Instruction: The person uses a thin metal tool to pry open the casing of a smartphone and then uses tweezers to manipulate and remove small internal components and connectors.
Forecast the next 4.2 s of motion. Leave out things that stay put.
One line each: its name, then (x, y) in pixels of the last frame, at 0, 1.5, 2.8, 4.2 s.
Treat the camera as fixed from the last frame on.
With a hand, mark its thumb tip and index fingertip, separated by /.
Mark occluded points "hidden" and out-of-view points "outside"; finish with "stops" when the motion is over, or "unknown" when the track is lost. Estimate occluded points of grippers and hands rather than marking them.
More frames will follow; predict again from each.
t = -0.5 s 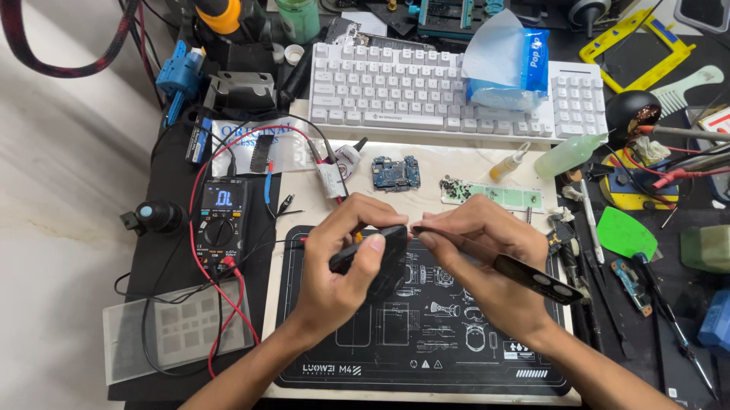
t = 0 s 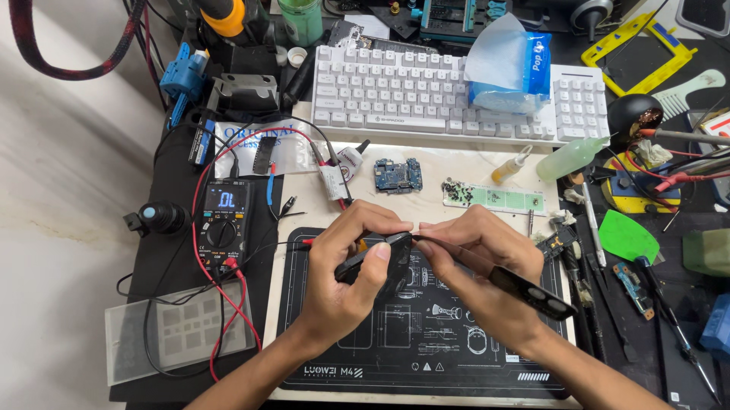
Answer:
black smartphone: (388, 268) (389, 281) (378, 254) (387, 285)
thin metal pry tool with black handle: (502, 279) (519, 248) (493, 255) (497, 273)
left hand: (387, 244)/(402, 233) (390, 264)/(413, 257) (388, 236)/(395, 201) (423, 309)/(408, 261)
right hand: (431, 250)/(428, 237) (443, 263)/(430, 246) (437, 237)/(435, 228) (450, 277)/(446, 272)

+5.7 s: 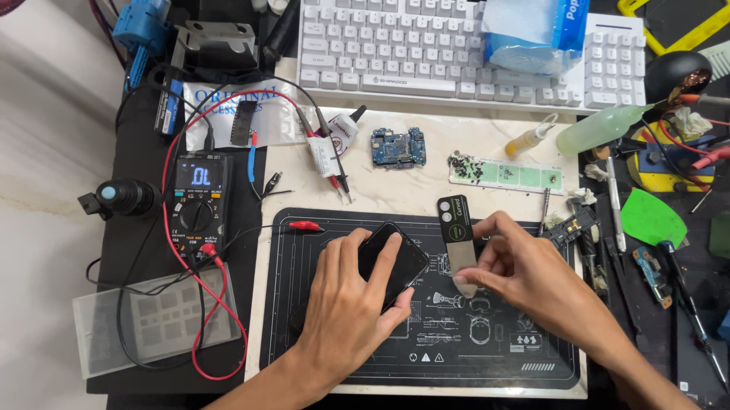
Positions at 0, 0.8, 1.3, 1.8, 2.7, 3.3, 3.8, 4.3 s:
black smartphone: (374, 269) (380, 271) (382, 275) (377, 273) (369, 271) (377, 272) (392, 271) (392, 271)
thin metal pry tool with black handle: (459, 241) (453, 219) stops
left hand: (406, 295)/(393, 236) (411, 283)/(402, 242) (407, 282)/(404, 245) (406, 282)/(400, 241) (413, 290)/(396, 236) (409, 283)/(401, 240) (416, 285)/(414, 248) (413, 285)/(411, 247)
right hand: (457, 273)/(470, 240) (434, 270)/(437, 259) (429, 267)/(448, 264) (428, 273)/(446, 261) (450, 250)/(472, 265) (439, 270)/(442, 258) (431, 276)/(453, 261) (432, 271)/(453, 260)

